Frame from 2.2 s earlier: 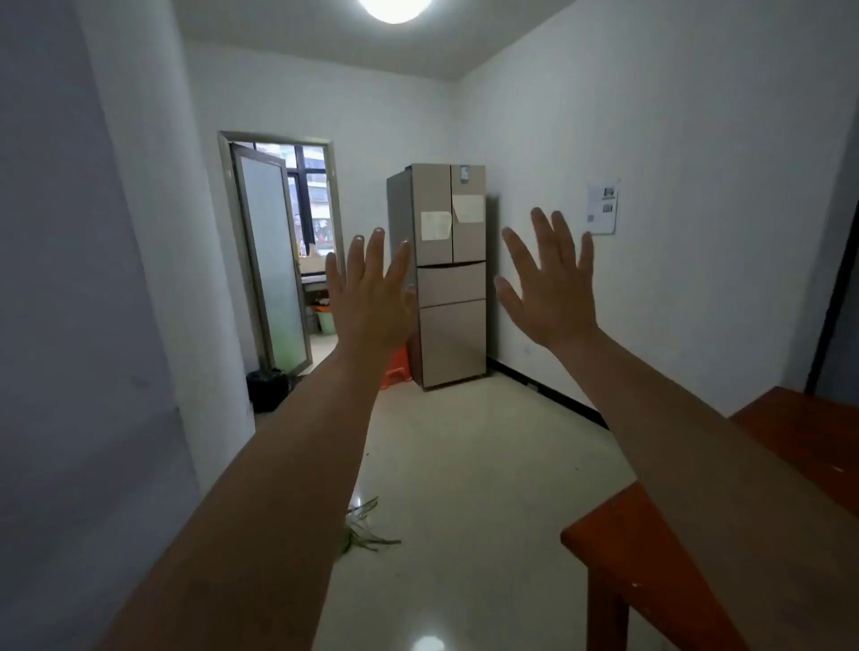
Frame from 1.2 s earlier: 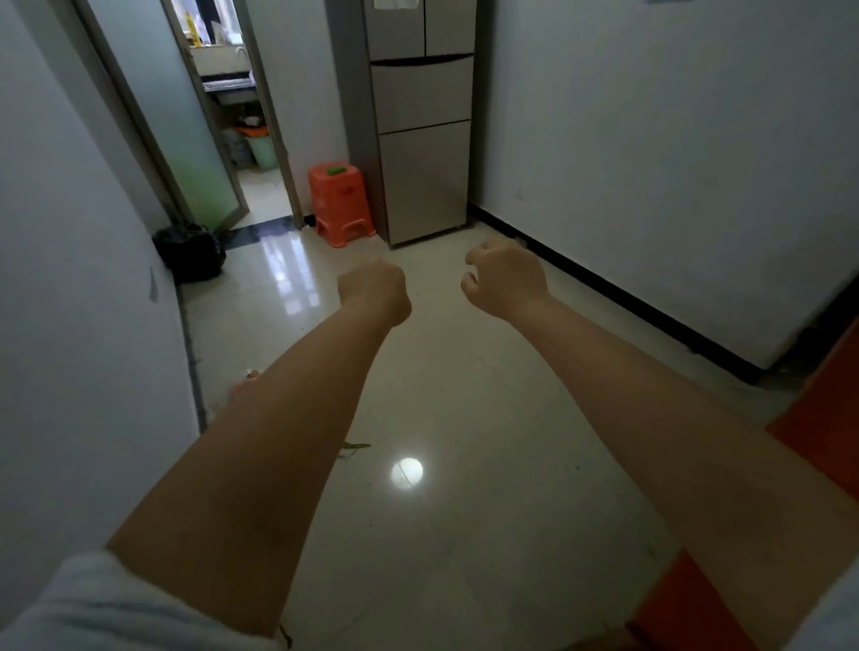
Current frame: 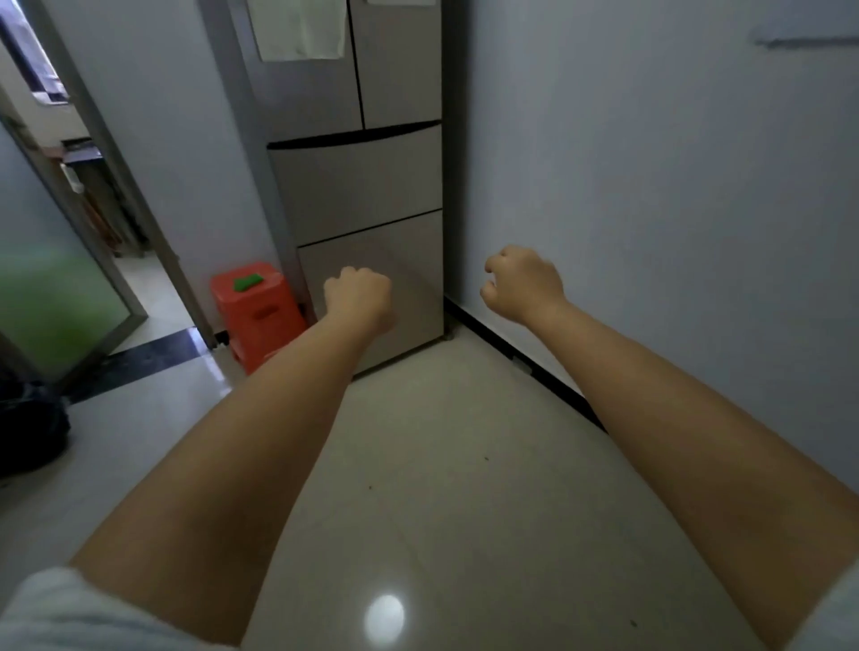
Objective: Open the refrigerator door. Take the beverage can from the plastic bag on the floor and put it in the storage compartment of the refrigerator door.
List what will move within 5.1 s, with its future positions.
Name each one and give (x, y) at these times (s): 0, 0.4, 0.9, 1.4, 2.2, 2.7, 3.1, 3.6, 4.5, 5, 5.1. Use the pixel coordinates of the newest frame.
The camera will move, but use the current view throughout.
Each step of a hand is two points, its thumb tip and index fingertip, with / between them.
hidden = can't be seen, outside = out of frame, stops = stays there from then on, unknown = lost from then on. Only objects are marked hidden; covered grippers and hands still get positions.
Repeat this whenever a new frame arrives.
left refrigerator door: (305, 70) (305, 70) (305, 70) (305, 70) (272, 48) (260, 20) (205, 53) (205, 53) hidden hidden hidden
right refrigerator door: (399, 62) (399, 62) (399, 62) (399, 62) (405, 41) (455, 28) (479, 35) hidden hidden hidden hidden
left hand: (380, 302)/(373, 293) (371, 198)/(367, 196) (372, 161)/(364, 163) (345, 129)/(354, 138) (353, 118)/(348, 130) (373, 141)/(360, 148) (378, 147)/(363, 149) (328, 290)/(305, 296) outside outside outside
right hand: (495, 277)/(496, 266) (442, 187)/(444, 185) (413, 139)/(414, 141) (373, 114)/(375, 131) (388, 116)/(386, 129) (455, 120)/(451, 130) (427, 138)/(429, 145) (347, 228)/(341, 238) outside outside outside

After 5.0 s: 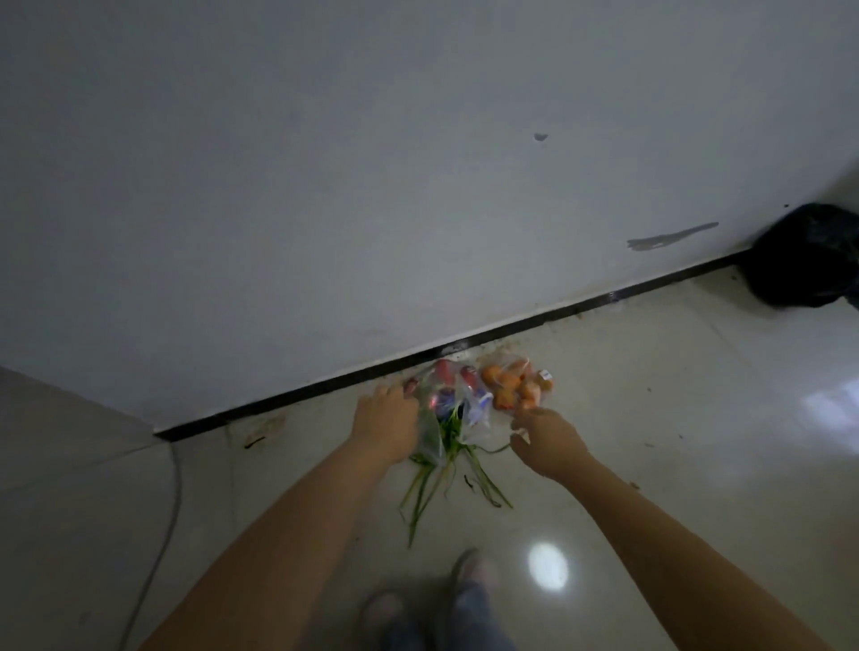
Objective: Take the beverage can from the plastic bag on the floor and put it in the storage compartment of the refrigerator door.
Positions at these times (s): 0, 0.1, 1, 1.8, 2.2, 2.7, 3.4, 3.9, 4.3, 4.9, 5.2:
left hand: (410, 420)/(407, 402) (406, 409)/(403, 397) (439, 435)/(435, 434) (403, 431)/(409, 431) (401, 407)/(395, 409) (397, 404)/(400, 389) (399, 392)/(404, 372) (402, 393)/(409, 379) (400, 386)/(405, 371) (399, 389)/(408, 374) (410, 389)/(416, 376)
right hand: (511, 431)/(512, 425) (502, 430)/(502, 420) (460, 432)/(467, 433) (456, 401)/(457, 396) (424, 406)/(429, 399) (426, 409)/(429, 397) (435, 420)/(434, 416) (452, 425)/(447, 421) (412, 403)/(412, 394) (429, 406)/(428, 406) (460, 406)/(466, 410)

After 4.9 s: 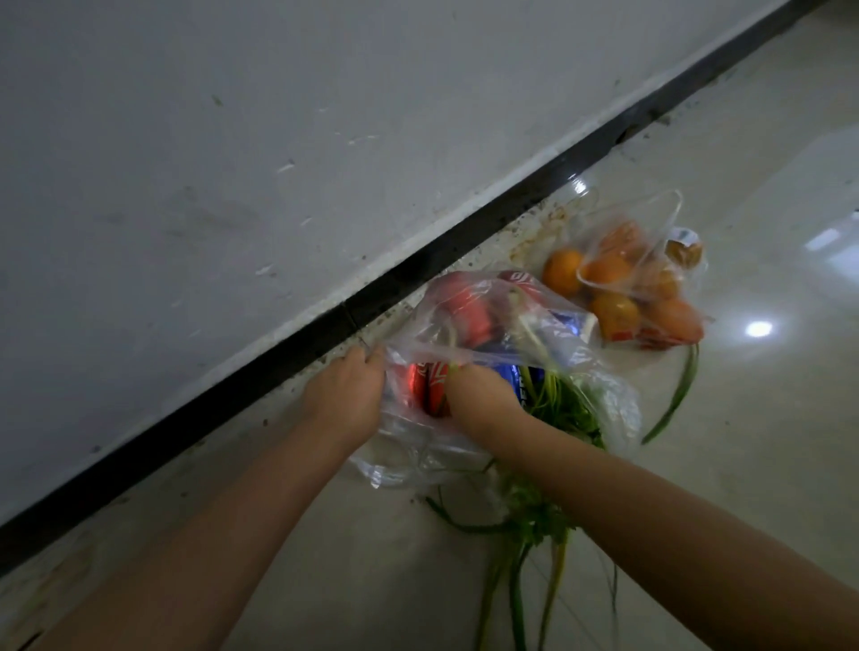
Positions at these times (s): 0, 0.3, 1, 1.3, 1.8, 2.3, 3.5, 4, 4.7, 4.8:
clear plastic bag of cans: (490, 365) (483, 355) (481, 361) (469, 351) (475, 358) (488, 357) (494, 348) stops
red cola can: (440, 388) (440, 388) (440, 388) (440, 388) (423, 383) (407, 380) (451, 447) hidden hidden hidden
red cola can: (411, 385) (411, 385) (411, 385) (411, 385) (411, 385) (363, 361) (417, 425) hidden hidden hidden
left hand: (369, 379)/(380, 328) (402, 368)/(403, 326) (415, 444)/(440, 422) (391, 382)/(387, 381) (374, 427)/(389, 424) (400, 358)/(414, 337) (427, 443)/(438, 383) (522, 472)/(510, 333) unknown
right hand: (465, 393)/(459, 393) (562, 367)/(576, 373) (573, 412)/(554, 396) (515, 393)/(497, 365) (460, 400)/(437, 374) (427, 406)/(430, 383) (455, 474)/(469, 402) (728, 480)/(732, 326) unknown

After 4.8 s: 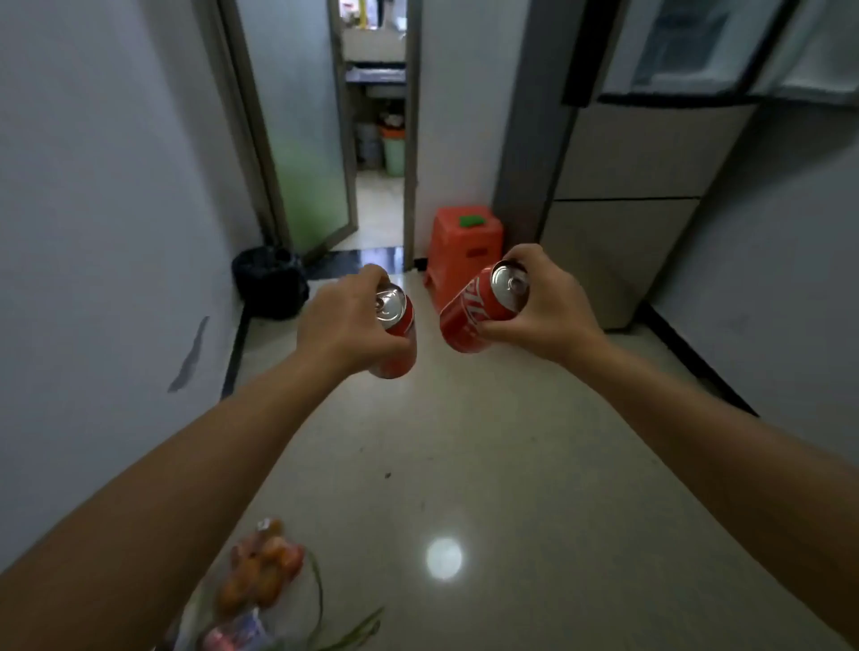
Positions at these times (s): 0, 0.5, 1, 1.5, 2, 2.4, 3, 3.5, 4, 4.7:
red cola can: (483, 307) outside outside outside outside outside outside outside outside hidden
red cola can: (392, 332) (741, 127) outside outside outside outside outside outside hidden hidden
left hand: (415, 339)/(386, 282) (755, 134)/(736, 82) outside outside outside outside outside outside (723, 4)/(712, 5) (597, 192)/(570, 192)
right hand: (477, 325)/(497, 261) outside outside outside outside outside outside outside outside (608, 152)/(581, 142)

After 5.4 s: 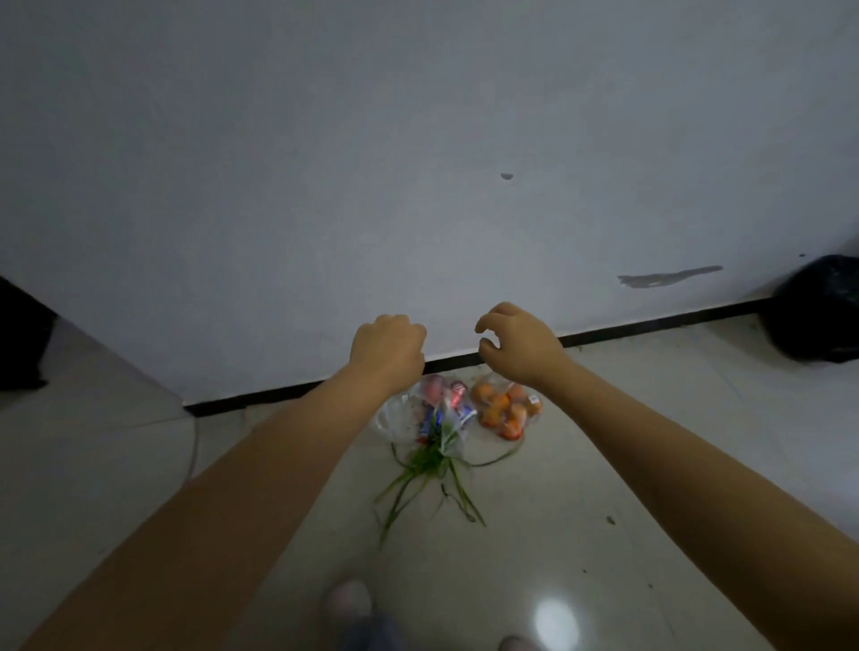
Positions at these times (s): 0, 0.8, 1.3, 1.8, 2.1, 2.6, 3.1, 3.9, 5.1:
clear plastic bag of cans: (427, 409) (427, 409) (430, 412) (435, 414) (439, 411) (441, 419) (444, 418) (444, 418) (428, 414)
red cola can: (432, 391) (432, 391) (432, 391) (432, 391) (432, 391) (432, 391) (435, 387) (426, 391) (410, 407)
blue cola can: (427, 425) (427, 425) (427, 425) (427, 425) (427, 425) (428, 434) (430, 440) (429, 444) (426, 436)
left hand: (416, 343)/(412, 336) (392, 365)/(392, 368) (400, 404)/(409, 403) (408, 398)/(413, 393) (413, 390)/(420, 388) (416, 400)/(426, 401) (432, 403)/(444, 402) (424, 411)/(437, 410) (404, 413)/(418, 403)
right hand: (483, 338)/(477, 324) (431, 400)/(433, 402) (423, 421)/(425, 422) (433, 420)/(436, 420) (430, 412)/(434, 403) (416, 426)/(430, 421) (418, 438)/(432, 425) (418, 444)/(432, 425) (418, 436)/(427, 417)

